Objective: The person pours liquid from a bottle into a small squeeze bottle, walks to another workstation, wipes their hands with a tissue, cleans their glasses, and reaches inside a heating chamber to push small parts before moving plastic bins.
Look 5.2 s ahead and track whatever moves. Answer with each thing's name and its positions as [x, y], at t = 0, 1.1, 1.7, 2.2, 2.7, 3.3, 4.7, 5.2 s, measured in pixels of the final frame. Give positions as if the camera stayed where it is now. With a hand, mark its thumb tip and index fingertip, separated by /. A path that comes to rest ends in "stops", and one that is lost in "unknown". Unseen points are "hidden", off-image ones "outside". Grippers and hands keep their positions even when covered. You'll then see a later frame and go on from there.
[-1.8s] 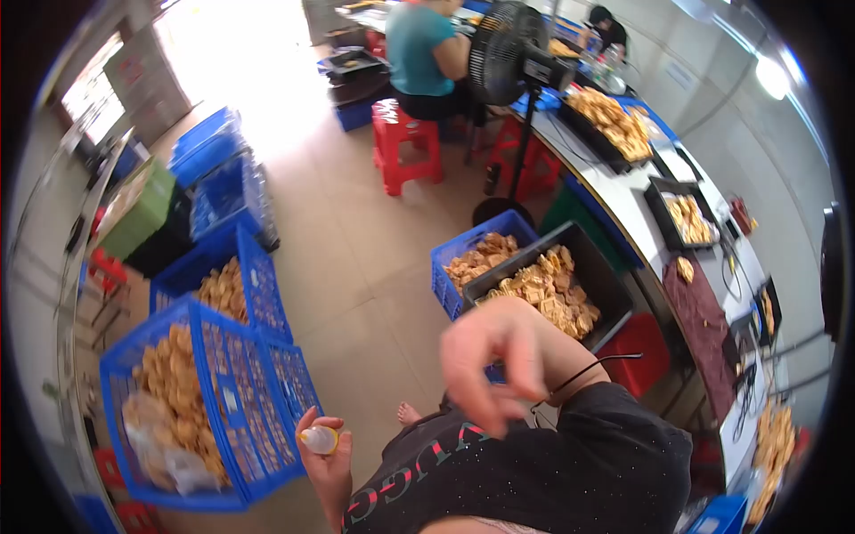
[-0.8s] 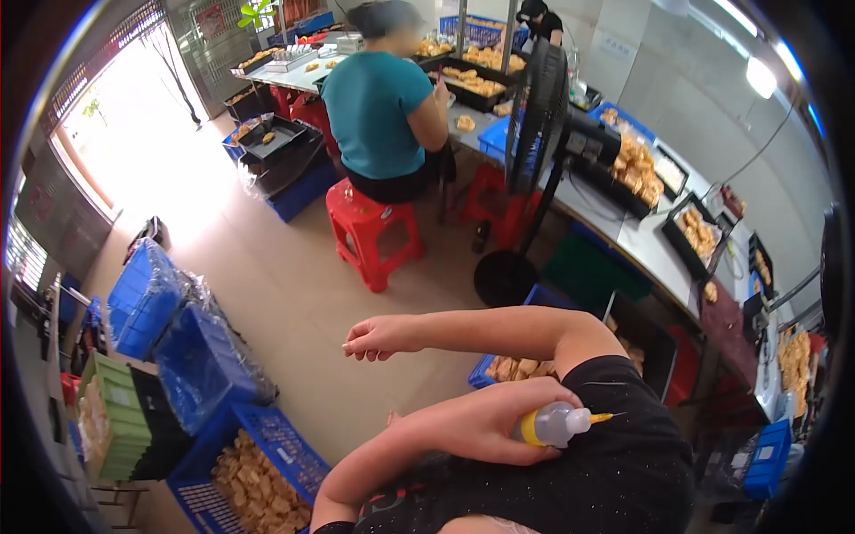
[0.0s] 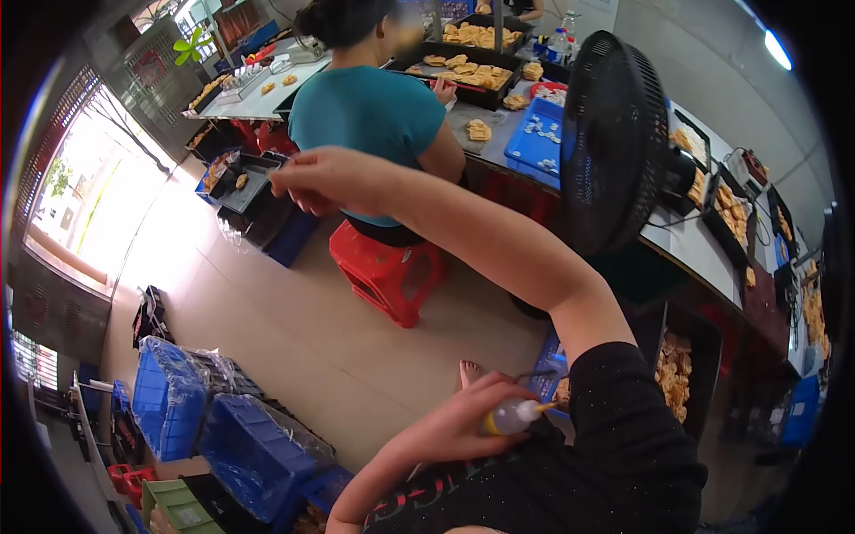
small squeeze bottle with yellow label: [508, 418] [375, 261] [396, 248] [360, 262] [304, 181] [368, 149] [310, 201] [328, 176]
yellow-tipped nozzle cap: [536, 410] [390, 254] [410, 242] [362, 253] [300, 166] [369, 131] [304, 195] [339, 158]
thin-framed eyeglasses: hidden [378, 205] [425, 262] [422, 267] [282, 283] [248, 284] hidden hidden
left hand: [517, 438]/[534, 402] [383, 276]/[391, 255] [404, 267]/[417, 244] [375, 276]/[377, 253] [323, 186]/[315, 169] [388, 156]/[387, 135] [332, 208]/[322, 176] [341, 183]/[336, 156]
right hand: [273, 178]/[280, 198] [394, 202]/[387, 195] [432, 257]/[423, 266] [456, 226]/[449, 238] [353, 266]/[354, 263] [301, 257]/[301, 268] [479, 62]/[491, 57] [311, 117]/[328, 119]

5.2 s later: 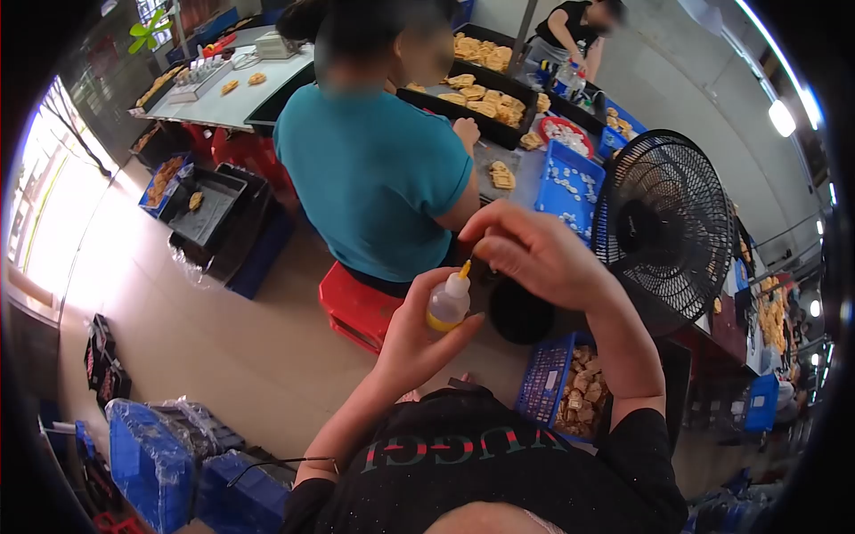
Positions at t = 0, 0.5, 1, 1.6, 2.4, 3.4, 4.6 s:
small squeeze bottle with yellow label: [448, 306] [488, 298] [504, 325] [443, 273] [441, 158] [514, 331] [698, 351]
yellow-tipped nozzle cap: [461, 279] [514, 269] [534, 307] [452, 266] [437, 157] [504, 321] [701, 348]
clear plastic bottle: hidden [585, 46] [585, 46] [585, 46] [573, 46] [618, 282] [705, 316]
white bottle cap: hidden hidden hidden hidden [583, 46] [617, 246] [716, 305]
left hand: [473, 321]/[455, 274] [519, 312]/[500, 269] [534, 361]/[533, 312] [479, 290]/[463, 249] [462, 169]/[447, 145] [531, 370]/[527, 317] [701, 362]/[703, 346]
right hand: [477, 248]/[477, 237] [487, 279]/[527, 273] [521, 332]/[536, 295] [595, 93]/[606, 100] [565, 58]/[597, 66] [570, 284]/[592, 255] [694, 307]/[705, 306]

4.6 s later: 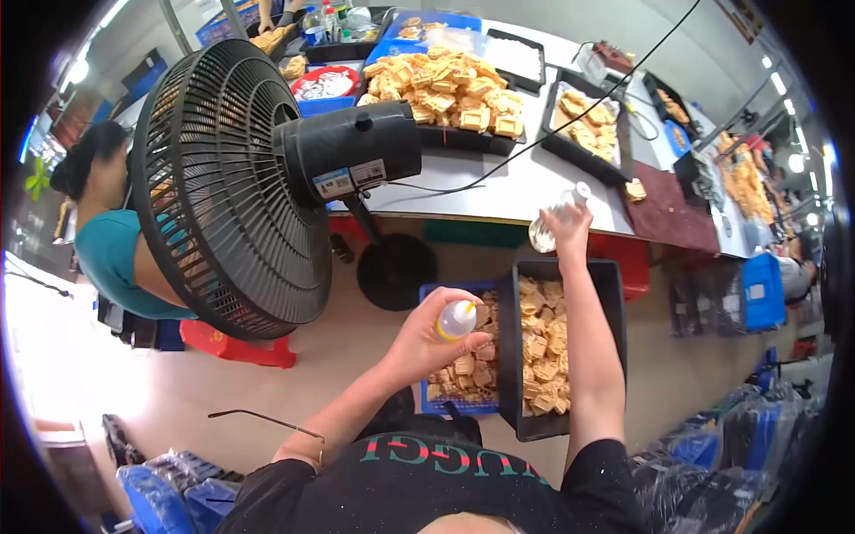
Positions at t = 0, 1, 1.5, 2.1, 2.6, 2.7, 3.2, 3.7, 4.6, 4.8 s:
small squeeze bottle with yellow label: [456, 320] [489, 254] [476, 268] [477, 271] [511, 253] [516, 247] [535, 250] [480, 251] [490, 193] [489, 194]
yellow-tipped nozzle cap: [468, 310] [501, 235] [479, 250] [490, 247] [532, 228] [538, 222] [564, 213] [572, 196] hidden hidden
clear plastic bottle: [557, 220] [525, 189] stops
white bottle cap: [581, 192] [545, 160] stops
left hand: [478, 338]/[473, 305] [512, 260]/[489, 230] [505, 279]/[485, 243] [508, 289]/[490, 244] [539, 277]/[526, 233] [543, 269]/[528, 225] [535, 264]/[550, 235] [493, 265]/[481, 225] [498, 201]/[485, 181] [495, 205]/[471, 176]
right hand: [541, 210]/[572, 200] [504, 248]/[514, 228] [498, 253]/[496, 231] [496, 264]/[487, 221] [528, 246]/[532, 195] [528, 240]/[535, 196] [564, 242]/[553, 179] [562, 202]/[574, 189] [539, 165]/[546, 153] [538, 164]/[543, 154]

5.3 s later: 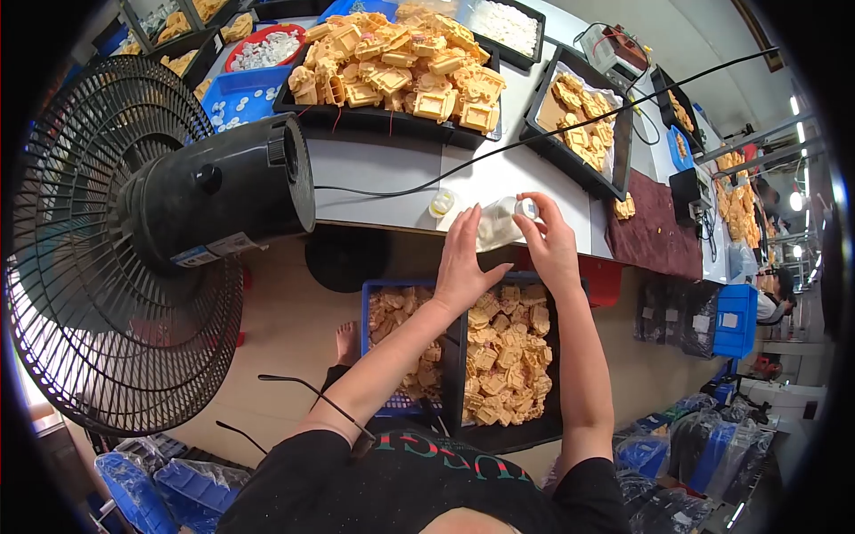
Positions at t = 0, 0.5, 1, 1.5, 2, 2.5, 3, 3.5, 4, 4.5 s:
clear plastic bottle: [497, 224] [523, 304] [524, 363] [520, 352] [510, 344] [492, 338] [495, 324] [459, 331] [405, 251] [456, 239]
white bottle cap: [528, 208] [575, 297] [603, 377] [588, 376] [576, 356] [558, 343] [555, 322] [539, 324] [486, 210] [482, 213]
left hand: [508, 266]/[476, 206] [522, 338]/[523, 273] [520, 437]/[558, 351] [515, 425]/[545, 342] [497, 416]/[534, 331] [475, 404]/[514, 325] [482, 382]/[515, 302] [451, 394]/[484, 310] [443, 293]/[406, 225] [484, 274]/[453, 212]
right hand: [518, 217]/[525, 197] [557, 288]/[583, 294] [591, 393]/[595, 374] [588, 398]/[601, 373] [581, 391]/[586, 351] [565, 365]/[550, 344] [550, 347]/[542, 318] [566, 349]/[556, 345] [475, 213]/[490, 201] [472, 303]/[479, 251]

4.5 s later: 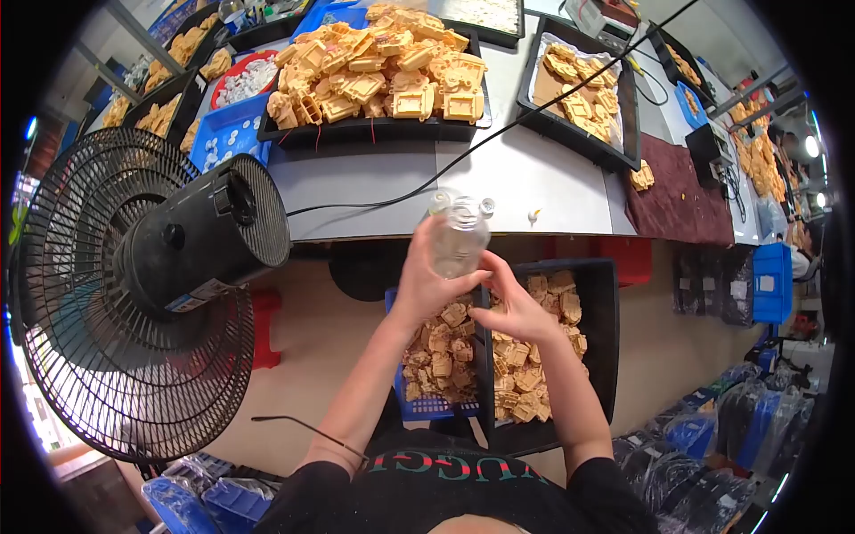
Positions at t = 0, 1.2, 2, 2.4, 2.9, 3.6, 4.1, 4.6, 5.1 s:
small squeeze bottle with yellow label: [440, 203] [504, 237] outside outside outside outside outside outside outside
clear plastic bottle: [458, 240] [608, 296] outside hidden hidden hidden hidden hidden hidden
left hand: [484, 277]/[443, 215] [529, 252]/[510, 211] outside unknown
right hand: [475, 309]/[479, 251] [565, 332]/[611, 274] unknown

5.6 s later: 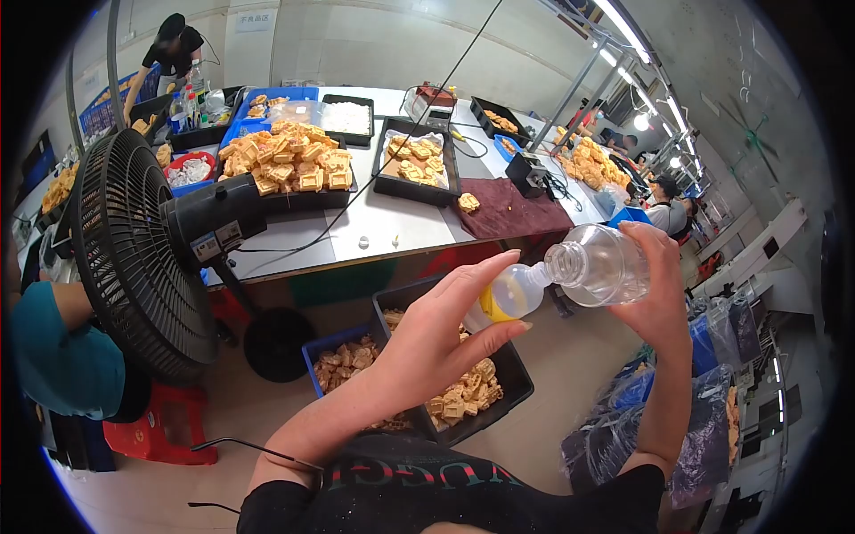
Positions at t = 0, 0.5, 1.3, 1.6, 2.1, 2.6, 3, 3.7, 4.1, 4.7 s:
small squeeze bottle with yellow label: [509, 295] [511, 290] [520, 297] [521, 300] [522, 305] [522, 306] [523, 304] [518, 300] [519, 300] hidden
right hand: [607, 293]/[628, 226] [607, 286]/[628, 222] [615, 294]/[639, 230] [620, 298]/[641, 234] [620, 301]/[642, 236] [620, 302]/[643, 238] [606, 308]/[631, 240] [576, 310]/[614, 238] [587, 306]/[618, 237] [598, 302]/[627, 235]

